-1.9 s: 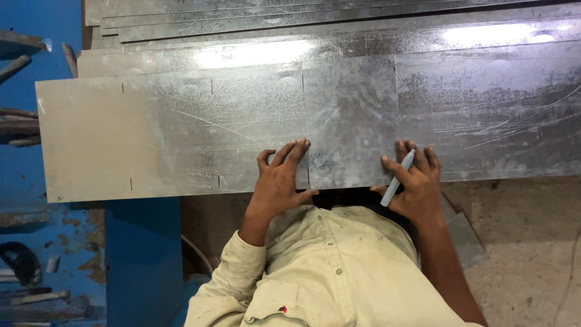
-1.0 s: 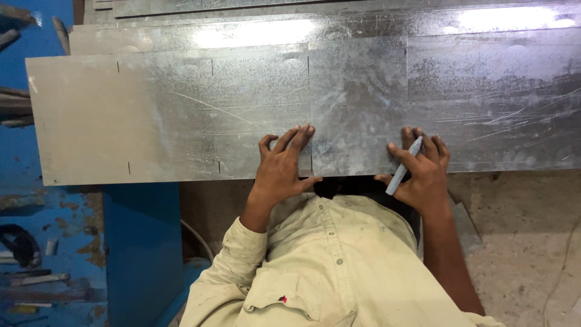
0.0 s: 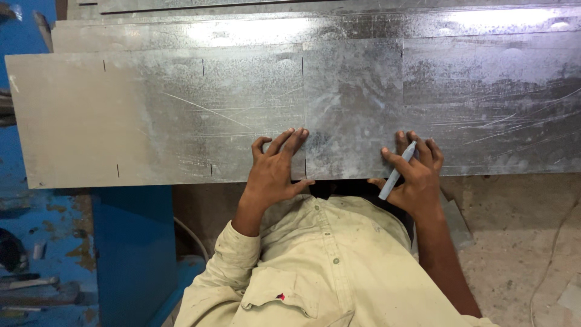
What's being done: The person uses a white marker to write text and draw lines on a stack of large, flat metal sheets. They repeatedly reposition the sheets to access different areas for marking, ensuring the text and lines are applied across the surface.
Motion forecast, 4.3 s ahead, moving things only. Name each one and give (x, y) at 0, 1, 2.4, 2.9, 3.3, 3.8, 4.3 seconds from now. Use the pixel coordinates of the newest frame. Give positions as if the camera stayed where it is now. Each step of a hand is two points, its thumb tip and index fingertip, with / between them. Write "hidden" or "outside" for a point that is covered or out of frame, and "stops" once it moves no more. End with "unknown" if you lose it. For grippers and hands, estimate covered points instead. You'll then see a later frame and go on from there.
white marker pen: (397, 171) (395, 165) (467, 137) (436, 71) (436, 74) (432, 67) (440, 140)
small rectangular metal template plate: (353, 109) (348, 106) (341, 106) stops
left hand: (313, 183)/(303, 131) (310, 179)/(302, 129) (339, 168)/(324, 117) (379, 167)/(386, 130) (380, 166)/(387, 130) (380, 164)/(387, 129) (370, 163)/(390, 128)
right hand: (367, 181)/(385, 151) (368, 177)/(383, 146) (458, 128)/(445, 115) (418, 57)/(419, 62) (419, 58)/(421, 63) (418, 53)/(420, 55) (427, 125)/(429, 126)

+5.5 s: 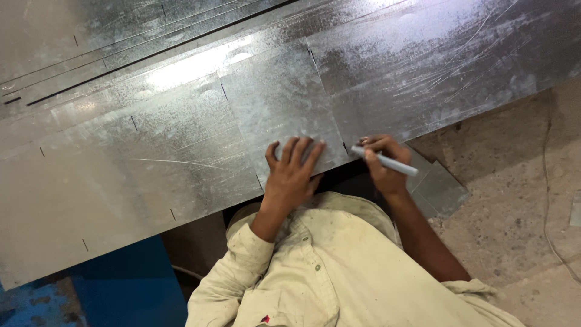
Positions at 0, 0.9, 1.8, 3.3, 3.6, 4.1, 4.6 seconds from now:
white marker pen: (385, 161) (415, 158) (331, 163) (360, 172) (360, 172) (363, 170) (370, 169)
long galvanized metal sheet: (247, 136) (209, 154) (187, 155) (210, 149) stops
small rectangular metal template plate: (284, 116) (284, 116) (210, 144) (311, 115) stops
left hand: (319, 179)/(323, 146) (179, 221)/(184, 211) (178, 181)/(140, 178) (279, 204)/(254, 162) (278, 202)/(254, 162) (279, 200)/(252, 161) (277, 202)/(248, 160)
right hand: (369, 148)/(370, 146) (404, 144)/(395, 136) (313, 174)/(318, 157) (339, 178)/(346, 156) (339, 177)/(346, 158) (338, 177)/(348, 158) (346, 176)/(351, 157)

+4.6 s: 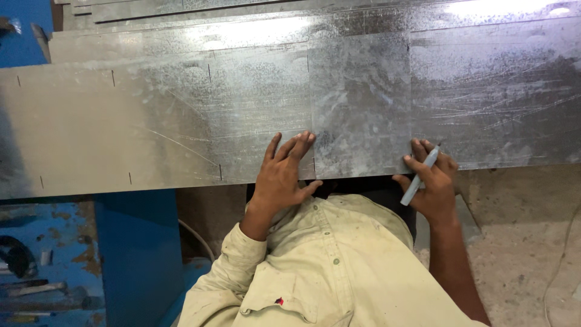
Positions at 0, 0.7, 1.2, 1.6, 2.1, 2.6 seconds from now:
left hand: (319, 182)/(308, 133) (319, 178)/(311, 134) (319, 175)/(308, 131) (318, 174)/(310, 131) stops
right hand: (391, 177)/(404, 160) (396, 174)/(405, 163) (396, 172)/(406, 159) (397, 170)/(404, 157) (401, 170)/(407, 159) (402, 171)/(408, 161)

